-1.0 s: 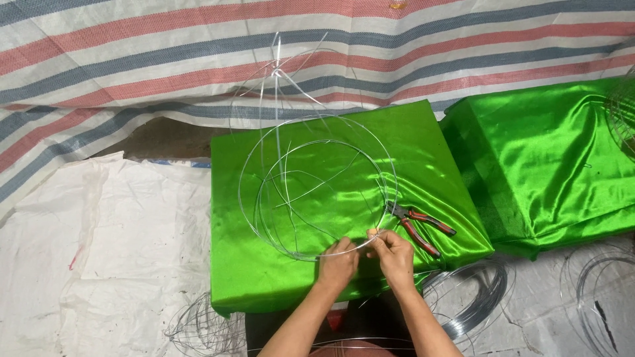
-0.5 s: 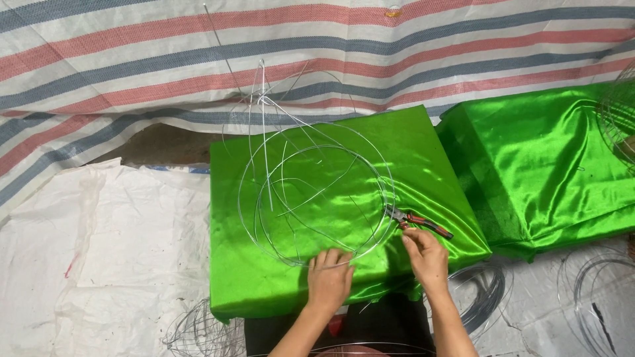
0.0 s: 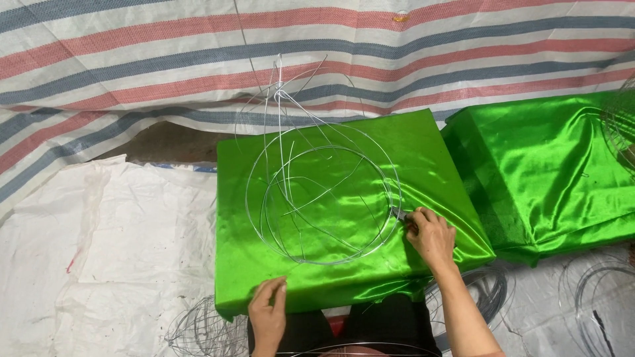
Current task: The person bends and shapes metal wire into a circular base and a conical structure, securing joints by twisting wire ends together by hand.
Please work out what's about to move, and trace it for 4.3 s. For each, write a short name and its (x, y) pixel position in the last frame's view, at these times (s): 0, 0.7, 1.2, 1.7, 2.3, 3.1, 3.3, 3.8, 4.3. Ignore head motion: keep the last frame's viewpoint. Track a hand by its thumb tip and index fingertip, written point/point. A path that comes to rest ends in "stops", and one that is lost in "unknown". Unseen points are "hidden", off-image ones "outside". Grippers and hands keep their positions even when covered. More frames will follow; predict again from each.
silver wire frame with rings: (320, 186) (320, 186) (320, 186) (320, 186) (320, 186) (324, 188) (324, 187) (331, 187) (338, 186)
red and black pliers: (414, 222) (450, 221) stops
left hand: (283, 288)/(285, 281) (259, 254)/(243, 234) (265, 253)/(257, 237) (233, 192)/(239, 184) (264, 231)/(256, 219) (274, 231)/(269, 224) (273, 230)/(272, 223) stops
right hand: (410, 230)/(411, 216) (417, 224)/(416, 205) (421, 230)/(421, 216) (397, 259)/(395, 247) (404, 242)/(404, 230) (387, 219)/(394, 212) (388, 217)/(394, 212) stops

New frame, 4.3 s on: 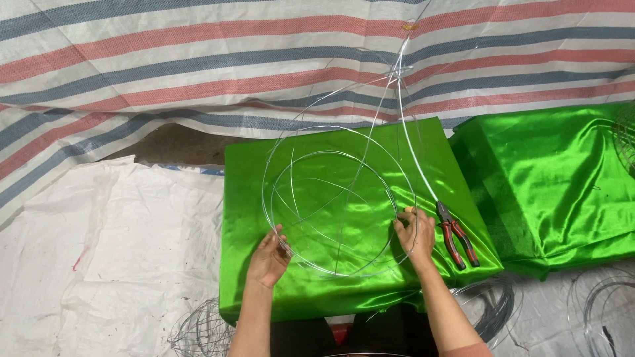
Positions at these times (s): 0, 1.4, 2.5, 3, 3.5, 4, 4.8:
silver wire frame with rings: (342, 192) (337, 195) (336, 197) stops
left hand: (276, 237)/(279, 227) (258, 178)/(263, 170) (250, 189)/(252, 179) (269, 195)/(274, 195) (261, 197)/(269, 195) (260, 213)/(270, 212) (259, 240)/(254, 226)
right hand: (396, 223)/(399, 218) (435, 205)/(410, 192) (429, 206)/(416, 200) (309, 322)/(306, 315) (270, 258)/(274, 249) (272, 248)/(274, 253) (345, 352)/(329, 336)

